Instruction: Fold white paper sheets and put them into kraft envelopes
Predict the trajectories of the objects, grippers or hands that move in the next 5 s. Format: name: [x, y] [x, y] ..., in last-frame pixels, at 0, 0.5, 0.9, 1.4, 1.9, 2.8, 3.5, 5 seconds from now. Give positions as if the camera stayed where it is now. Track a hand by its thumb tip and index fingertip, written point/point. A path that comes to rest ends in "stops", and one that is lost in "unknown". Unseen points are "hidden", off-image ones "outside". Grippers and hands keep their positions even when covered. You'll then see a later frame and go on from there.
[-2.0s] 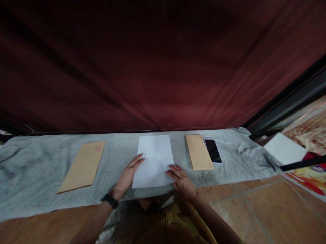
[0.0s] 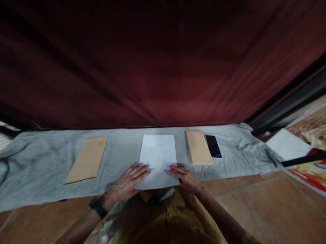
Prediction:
white paper sheet: [158, 160] [159, 157] [160, 152] [158, 162] [160, 147] [158, 148] [155, 149] [153, 158]
left hand: [136, 188]/[151, 173] [142, 179]/[148, 171] [144, 159]/[144, 159] [145, 175]/[147, 174] [145, 151]/[143, 157] [146, 158]/[145, 156] [140, 138]/[136, 139] [143, 183]/[149, 171]
right hand: [175, 183]/[168, 173] [173, 175]/[168, 173] [175, 163]/[172, 162] [172, 173]/[169, 173] [175, 152]/[175, 155] [173, 157]/[172, 155] [176, 139]/[176, 141] [169, 185]/[165, 168]

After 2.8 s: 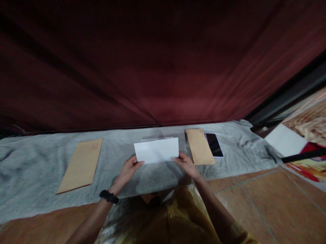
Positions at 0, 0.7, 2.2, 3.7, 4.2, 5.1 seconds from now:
white paper sheet: [157, 150] [155, 152] [152, 160] [153, 158] [153, 149] [153, 149]
left hand: [145, 162]/[144, 158] [137, 142]/[133, 143] [143, 188]/[149, 174] [142, 175]/[146, 169] [141, 157]/[140, 158] [140, 155]/[135, 161]
right hand: [174, 159]/[173, 157] [176, 141]/[176, 143] [170, 187]/[166, 170] [168, 173]/[164, 168] [168, 155]/[167, 156] [170, 154]/[170, 154]

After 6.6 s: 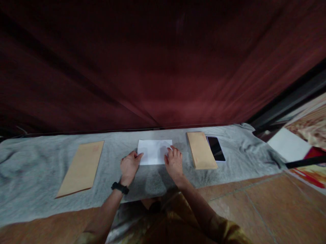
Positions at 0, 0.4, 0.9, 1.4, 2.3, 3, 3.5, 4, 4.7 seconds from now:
white paper sheet: [155, 152] [155, 151] [155, 152] [155, 152] [155, 152] [154, 153] [155, 168] [154, 173] [156, 173]
left hand: [142, 154]/[138, 159] [142, 153]/[138, 159] [141, 157]/[141, 151] [150, 167]/[145, 156] [150, 164]/[145, 155] [144, 159]/[143, 159] [160, 182]/[159, 178] unknown
right hand: [166, 156]/[167, 150] [155, 162]/[156, 153] [156, 161]/[156, 152] [157, 161]/[157, 152] [167, 161]/[166, 152] [167, 161]/[168, 152] [160, 181]/[154, 171] [170, 177]/[161, 173] [173, 184]/[164, 179]

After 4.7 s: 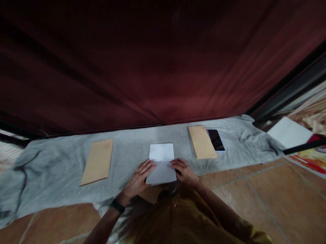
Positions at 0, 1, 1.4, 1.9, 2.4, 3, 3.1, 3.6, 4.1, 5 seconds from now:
white paper sheet: [161, 163] [162, 152] stops
left hand: [149, 180]/[156, 167] [151, 153]/[151, 158] [151, 153]/[150, 157] [151, 153]/[150, 157] [152, 153]/[150, 156] [152, 153]/[150, 156] [152, 153]/[150, 156] [153, 155]/[152, 151] [164, 166]/[159, 155] [163, 168]/[162, 157]
right hand: [177, 172]/[169, 168] [174, 155]/[174, 158] [173, 154]/[174, 156] [172, 157]/[171, 150] [170, 157]/[171, 149] [165, 156]/[166, 148] [165, 157]/[167, 148] [165, 157]/[168, 148] [168, 157]/[170, 148] [172, 153]/[171, 150]

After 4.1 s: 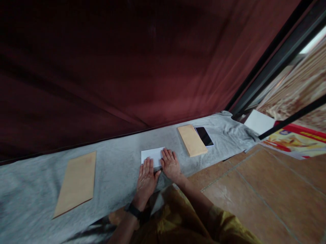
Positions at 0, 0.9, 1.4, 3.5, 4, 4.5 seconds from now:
white paper sheet: [153, 158] [154, 157] [149, 150] [145, 162] stops
left hand: [158, 172]/[152, 161] [158, 173]/[155, 162] [147, 160]/[148, 155] unknown
right hand: [161, 160]/[162, 152] [165, 156]/[163, 153] [149, 169]/[146, 164] [132, 196]/[131, 180] [131, 200]/[130, 183] [142, 187]/[139, 187]

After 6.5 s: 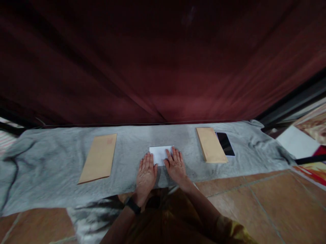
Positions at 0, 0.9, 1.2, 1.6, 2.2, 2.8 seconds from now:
left hand: [155, 166]/[152, 155] [159, 178]/[154, 165] [158, 182]/[154, 168] [159, 182]/[155, 168] [158, 180]/[154, 168] [158, 173]/[155, 160]
right hand: [166, 160]/[167, 151] [155, 164]/[153, 155] [150, 163]/[148, 156] [151, 159]/[150, 151] [171, 161]/[171, 152] [174, 160]/[175, 150]

